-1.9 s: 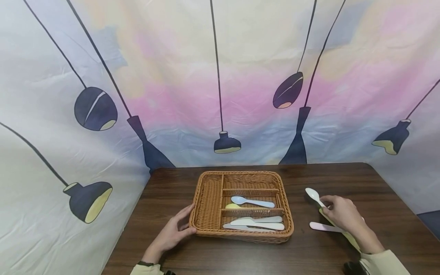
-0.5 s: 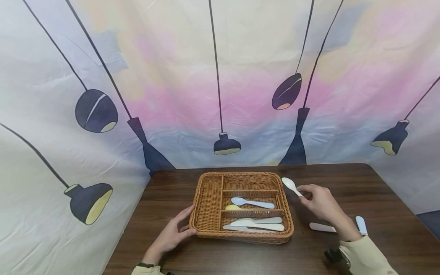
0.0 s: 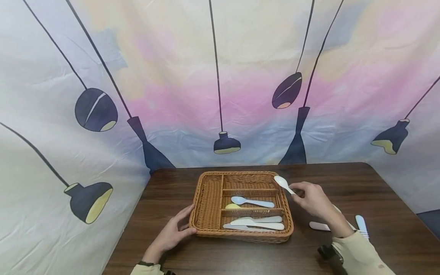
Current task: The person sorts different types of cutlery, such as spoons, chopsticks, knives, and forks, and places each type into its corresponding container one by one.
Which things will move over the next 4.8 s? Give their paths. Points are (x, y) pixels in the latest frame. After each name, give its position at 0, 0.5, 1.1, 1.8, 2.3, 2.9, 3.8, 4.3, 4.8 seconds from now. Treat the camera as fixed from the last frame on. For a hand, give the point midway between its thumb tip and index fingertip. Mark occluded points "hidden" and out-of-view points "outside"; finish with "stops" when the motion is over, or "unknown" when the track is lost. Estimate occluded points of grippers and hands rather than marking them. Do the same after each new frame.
white plastic spoon: (291, 191) (282, 189) (273, 187) (266, 188) (263, 188) (262, 189) (260, 188) (259, 189) (255, 190)
right hand: (286, 192) (277, 191) (268, 189) (260, 189) (258, 189) (256, 190) (254, 189) (253, 189) (249, 191)

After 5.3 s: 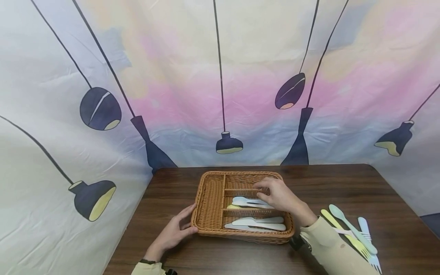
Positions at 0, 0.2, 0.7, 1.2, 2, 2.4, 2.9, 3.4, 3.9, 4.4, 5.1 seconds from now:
right hand: (249, 192) (250, 192) (258, 191) (268, 192) (279, 191) (290, 192) (301, 192) (310, 191) (322, 193) (331, 197) (338, 200)

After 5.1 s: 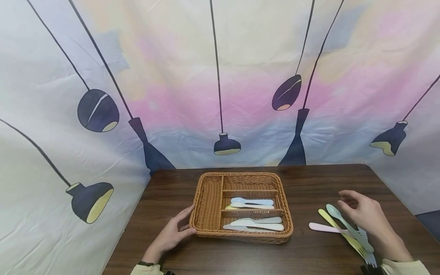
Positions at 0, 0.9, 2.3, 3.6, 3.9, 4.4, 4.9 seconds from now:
mint green plastic spoon: (349, 228) (349, 228) (348, 226) (348, 224) (346, 220) (338, 215) (329, 210)
right hand: (335, 199) (348, 206) (333, 215) (337, 219) (335, 216) (327, 211) (318, 207)

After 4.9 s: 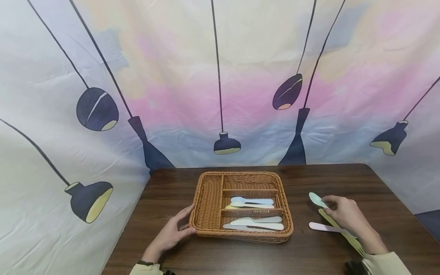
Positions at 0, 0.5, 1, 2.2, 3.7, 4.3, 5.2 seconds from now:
mint green plastic spoon: (330, 210) (324, 209) (321, 209) (315, 205) (285, 197) (280, 196) (269, 194)
right hand: (318, 207) (312, 205) (309, 205) (302, 202) (271, 194) (267, 193) (255, 191)

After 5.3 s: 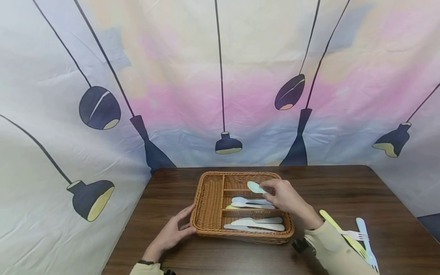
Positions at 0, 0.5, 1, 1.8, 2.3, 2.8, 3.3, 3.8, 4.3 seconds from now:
mint green plastic spoon: (269, 195) (265, 194) (264, 195) (259, 197) (252, 206) stops
right hand: (255, 191) (251, 191) (250, 193) (245, 194) (246, 191) (248, 191) (256, 191) (263, 190) (276, 189)

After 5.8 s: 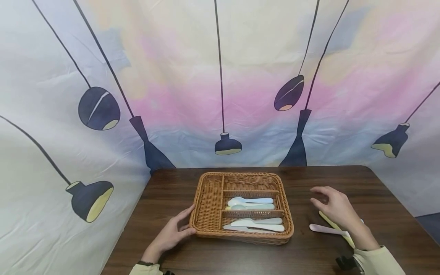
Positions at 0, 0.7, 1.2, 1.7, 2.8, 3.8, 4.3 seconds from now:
pale pink plastic fork: (337, 231) (337, 231) (337, 231) (338, 233) (338, 233) (325, 218) (314, 205)
right hand: (306, 196) (328, 200) (327, 213) (324, 225) (325, 233) (312, 216) (302, 203)

